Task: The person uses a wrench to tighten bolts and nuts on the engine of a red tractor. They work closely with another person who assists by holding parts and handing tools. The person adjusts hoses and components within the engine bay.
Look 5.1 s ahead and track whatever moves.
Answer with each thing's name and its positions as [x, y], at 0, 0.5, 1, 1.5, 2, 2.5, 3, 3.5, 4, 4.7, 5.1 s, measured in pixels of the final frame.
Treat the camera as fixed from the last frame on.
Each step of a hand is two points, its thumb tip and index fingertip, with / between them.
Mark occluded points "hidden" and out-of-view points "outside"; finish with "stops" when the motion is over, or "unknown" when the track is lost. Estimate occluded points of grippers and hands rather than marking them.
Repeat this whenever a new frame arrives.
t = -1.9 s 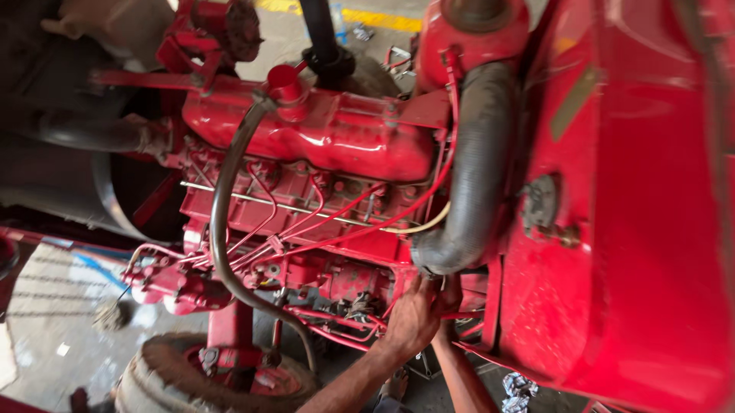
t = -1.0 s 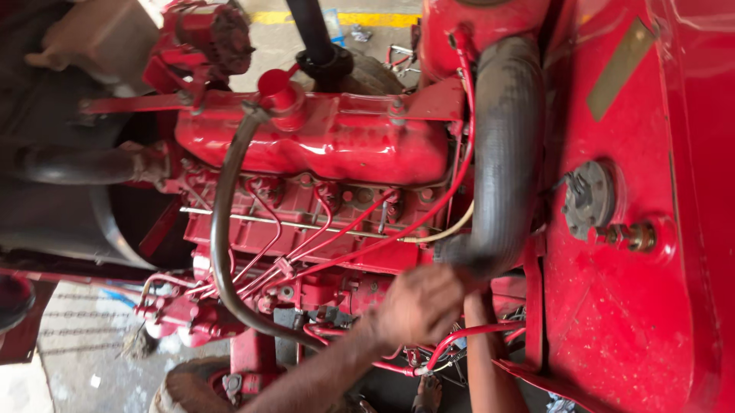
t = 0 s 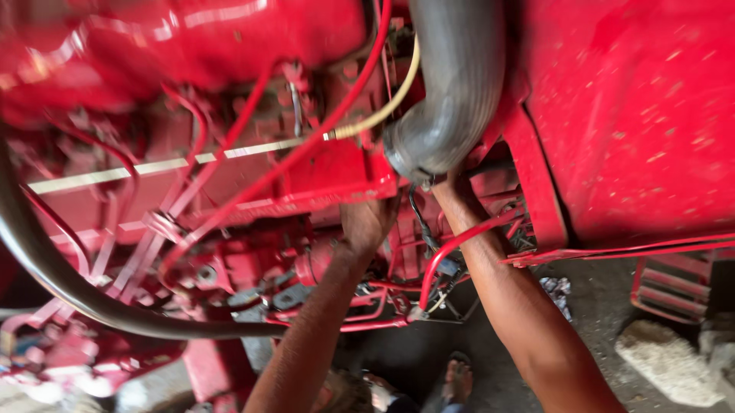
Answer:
left hand: [400, 187]/[392, 173] [404, 185]/[388, 170] [408, 175]/[393, 164] [415, 175]/[391, 160] [415, 175]/[390, 158] [412, 172]/[390, 154] [416, 173]/[391, 154] [416, 173]/[391, 156] [414, 175]/[392, 153] stops
right hand: [422, 136]/[423, 114] [412, 118]/[413, 96] [416, 118]/[418, 97] [408, 113]/[409, 92] [408, 123]/[410, 101] [410, 128]/[411, 106] unknown

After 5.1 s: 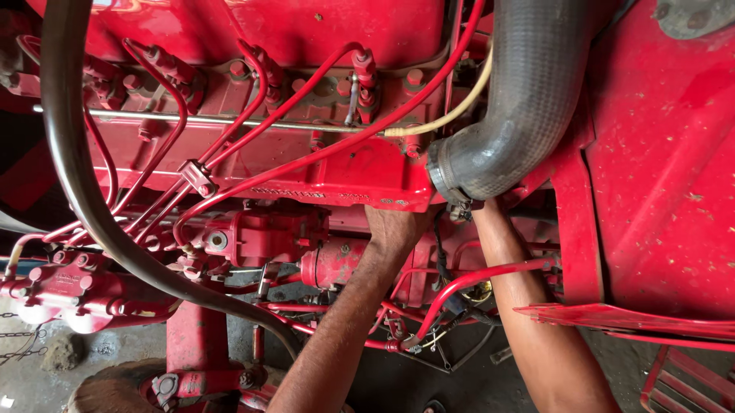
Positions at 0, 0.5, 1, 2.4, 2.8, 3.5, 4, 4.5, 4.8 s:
left hand: [447, 191]/[428, 155] [435, 188]/[417, 154] [439, 188]/[420, 167] [439, 182]/[417, 154] [438, 184]/[419, 158] [438, 185]/[421, 159] [442, 191]/[425, 164] [446, 199]/[428, 182] [444, 256]/[436, 244]
right hand: [438, 153]/[449, 134] [438, 159]/[449, 139] [438, 160]/[446, 143] [436, 152]/[441, 131] [431, 159]/[442, 134] [435, 159]/[448, 137] [436, 157]/[447, 136] [448, 148]/[457, 134] [452, 202]/[440, 202]

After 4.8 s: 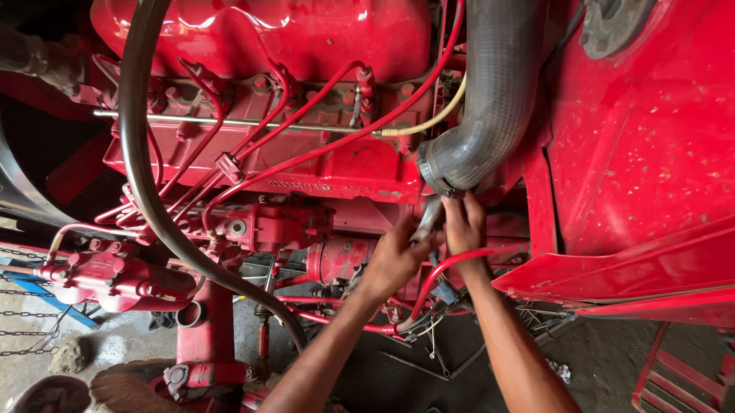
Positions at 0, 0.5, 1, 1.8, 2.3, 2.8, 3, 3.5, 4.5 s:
steel open-ended wrench: [428, 219] [384, 242] [354, 225] [360, 221] [364, 213] [362, 215] [359, 215] [371, 218] outside
left hand: [437, 235]/[431, 227] [370, 276]/[369, 282] [353, 235]/[351, 233] [366, 219]/[364, 221] [367, 217]/[363, 219] [363, 219]/[362, 214] [361, 220]/[361, 213] [372, 221]/[372, 217] outside
right hand: [448, 193]/[438, 193] [431, 201]/[431, 187] [431, 164]/[435, 154] [433, 160]/[441, 160] [458, 136]/[455, 147] [433, 157]/[438, 154] [437, 156]/[441, 151] [431, 151]/[433, 139] outside

